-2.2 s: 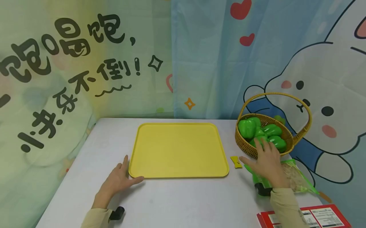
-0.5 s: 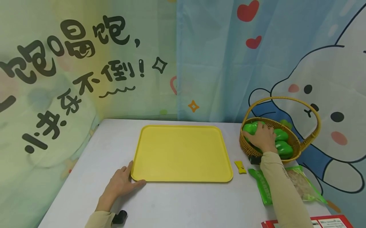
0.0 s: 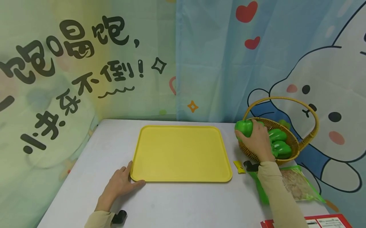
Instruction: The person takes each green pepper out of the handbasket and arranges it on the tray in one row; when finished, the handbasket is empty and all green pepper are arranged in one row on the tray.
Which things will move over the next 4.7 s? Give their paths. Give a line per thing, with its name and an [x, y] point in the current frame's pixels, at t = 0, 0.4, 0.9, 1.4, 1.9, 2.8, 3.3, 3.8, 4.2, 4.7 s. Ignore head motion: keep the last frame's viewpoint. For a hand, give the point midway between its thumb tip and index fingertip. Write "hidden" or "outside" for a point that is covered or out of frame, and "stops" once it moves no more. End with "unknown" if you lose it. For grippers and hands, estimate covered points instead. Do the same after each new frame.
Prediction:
green bell pepper: [244, 129] [222, 138] [200, 148] [179, 147] [157, 147] [139, 148] stops
right hand: [247, 125] [226, 134] [206, 145] [185, 146] [163, 145] [146, 146] [147, 146] [157, 147] [174, 143] [209, 141]

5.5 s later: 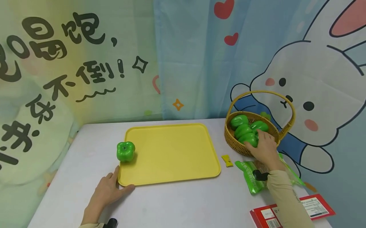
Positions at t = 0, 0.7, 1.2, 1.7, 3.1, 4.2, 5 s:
green bell pepper: [249, 139] [249, 139] [249, 139] [250, 137] [199, 143] [179, 148] [151, 150]
right hand: [254, 135] [255, 137] [252, 137] [254, 134] [200, 141] [181, 147] [154, 149]

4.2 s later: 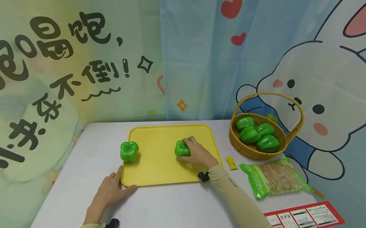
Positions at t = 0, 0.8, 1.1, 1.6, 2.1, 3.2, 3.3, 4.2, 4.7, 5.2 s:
green bell pepper: [183, 149] [155, 150] [148, 151] stops
right hand: [185, 149] [158, 149] [152, 150] [149, 150] [149, 150] [200, 143] [204, 141] [250, 124] [254, 123] [252, 127]

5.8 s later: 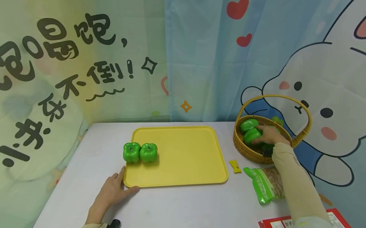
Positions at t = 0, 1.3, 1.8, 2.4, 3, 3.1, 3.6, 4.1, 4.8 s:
green bell pepper: [253, 136] [244, 133] [227, 140] [202, 148] [185, 153] [182, 154] [171, 152] [166, 151] [166, 152]
right hand: [255, 134] [243, 130] [227, 138] [202, 146] [186, 152] [183, 152] [173, 149] [168, 149] [170, 149]

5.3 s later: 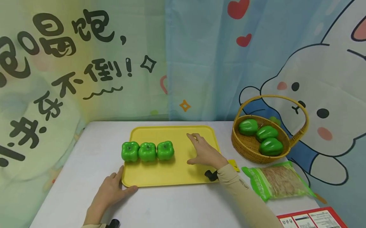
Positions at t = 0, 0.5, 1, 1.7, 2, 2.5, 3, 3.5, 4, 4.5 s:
right hand: [192, 146] [234, 129] [252, 125] [251, 123] [251, 124] [250, 124] [249, 124] [251, 122] [251, 121] [245, 126]

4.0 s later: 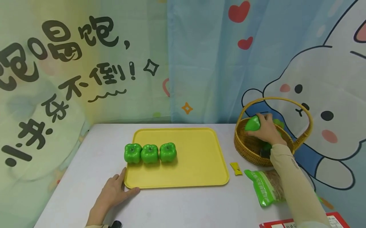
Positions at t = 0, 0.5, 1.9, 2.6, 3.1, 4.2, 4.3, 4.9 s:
green bell pepper: [253, 124] [248, 130] [202, 147] [189, 151] [186, 152] stops
right hand: [254, 123] [248, 127] [201, 143] [190, 150] [188, 151] [189, 151] [192, 150] [227, 139]

